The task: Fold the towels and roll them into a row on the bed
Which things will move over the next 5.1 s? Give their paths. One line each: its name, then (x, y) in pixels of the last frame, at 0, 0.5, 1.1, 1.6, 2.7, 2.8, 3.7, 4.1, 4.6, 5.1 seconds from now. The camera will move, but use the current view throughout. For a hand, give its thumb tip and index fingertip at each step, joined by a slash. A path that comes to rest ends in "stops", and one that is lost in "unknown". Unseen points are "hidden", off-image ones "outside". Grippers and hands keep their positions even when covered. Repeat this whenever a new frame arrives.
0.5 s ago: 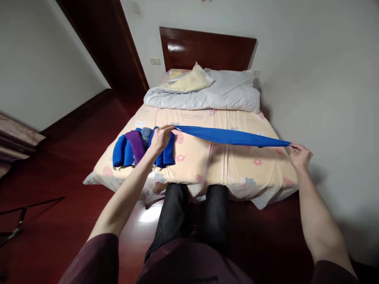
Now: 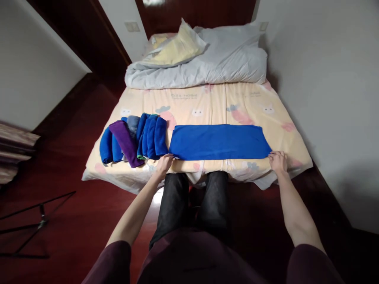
left hand: (171, 158)/(176, 158) (168, 164)/(173, 164) (196, 153)/(197, 145) (196, 154)/(196, 146) (196, 154)/(197, 145) (197, 153)/(197, 145) (217, 147)/(220, 142) (176, 149)/(178, 144) (181, 147)/(178, 141) (198, 136)/(196, 130)
right hand: (270, 156)/(266, 157) (274, 166)/(270, 165) (197, 153)/(195, 146) (195, 151)/(193, 146) (254, 146)/(252, 141) (258, 146)/(256, 141) (257, 147)/(257, 140) stops

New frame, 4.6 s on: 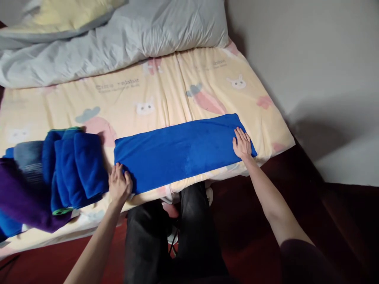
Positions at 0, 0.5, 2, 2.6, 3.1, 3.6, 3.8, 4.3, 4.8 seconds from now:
left hand: (129, 171)/(124, 161) (152, 146)/(149, 137) (132, 143)/(124, 135) (133, 143)/(125, 135) (132, 173)/(123, 162) (139, 217)/(127, 203) (145, 226)/(144, 212) (145, 235)/(144, 221) (146, 235)/(146, 221)
right hand: (235, 139)/(235, 129) (235, 139)/(235, 129) (223, 116)/(224, 111) (227, 133)/(227, 123) (248, 167)/(251, 156) unknown

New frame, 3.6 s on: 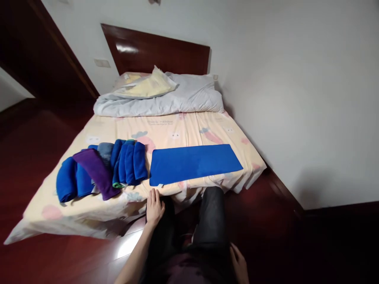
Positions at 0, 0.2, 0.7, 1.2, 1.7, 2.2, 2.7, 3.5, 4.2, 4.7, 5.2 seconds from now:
blue towel: (196, 162) (196, 162) (196, 162) (196, 162) (196, 162) (196, 162) (199, 161) (199, 160) (206, 163) (213, 152) (200, 170)
left hand: (163, 201)/(157, 189) (163, 212)/(162, 203) (162, 220)/(161, 211) (162, 221)/(162, 211) (187, 183)/(190, 180) (197, 149)/(197, 148) (197, 145)/(197, 146) (197, 141)/(199, 141) (198, 131)/(196, 130) (186, 124)/(182, 121) (159, 156)/(156, 151)

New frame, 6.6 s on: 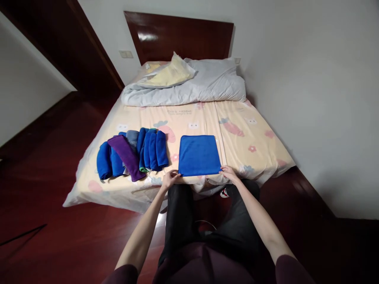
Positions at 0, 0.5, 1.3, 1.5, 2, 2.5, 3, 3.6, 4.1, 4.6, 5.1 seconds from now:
left hand: (181, 175)/(179, 172) (180, 174)/(177, 173) (182, 162)/(179, 163) (183, 153)/(179, 155) (182, 140)/(178, 141) (180, 138)/(176, 137) (181, 139)/(180, 138) (192, 143)/(188, 136) (193, 162)/(191, 154) (179, 193)/(179, 182) (179, 193)/(180, 187)

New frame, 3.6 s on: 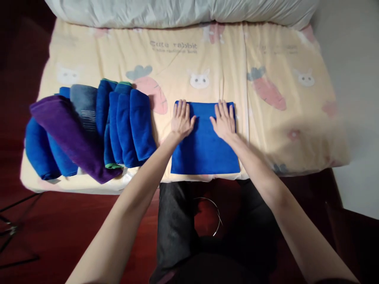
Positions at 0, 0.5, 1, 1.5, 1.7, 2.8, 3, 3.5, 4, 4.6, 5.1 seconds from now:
left hand: (196, 119)/(190, 104) (196, 156)/(193, 141) (175, 199)/(174, 183) (173, 203)/(176, 191) (175, 200)/(178, 188) (180, 184)/(174, 179) (178, 185)/(174, 184) (175, 176)/(180, 170) (175, 171)/(176, 169) (175, 174)/(174, 172) (176, 174)/(174, 173)
right hand: (211, 119)/(215, 106) (210, 155)/(214, 139) (243, 183)/(242, 171) (250, 183)/(249, 180) (248, 183)/(247, 179) (240, 180)/(237, 172) (242, 180)/(237, 175) (242, 177)/(233, 172) (244, 171)/(240, 168) (243, 166)/(240, 165) (242, 166)/(240, 165)

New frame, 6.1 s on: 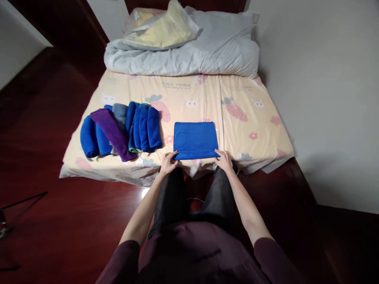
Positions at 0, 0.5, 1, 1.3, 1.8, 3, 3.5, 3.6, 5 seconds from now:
left hand: (177, 161)/(179, 153) (175, 156)/(177, 154) (172, 153)/(172, 155) (172, 152)/(172, 154) (173, 153)/(172, 156) (176, 152)/(177, 152) (179, 158)/(177, 149) (178, 158)/(177, 149) (171, 151)/(170, 153)

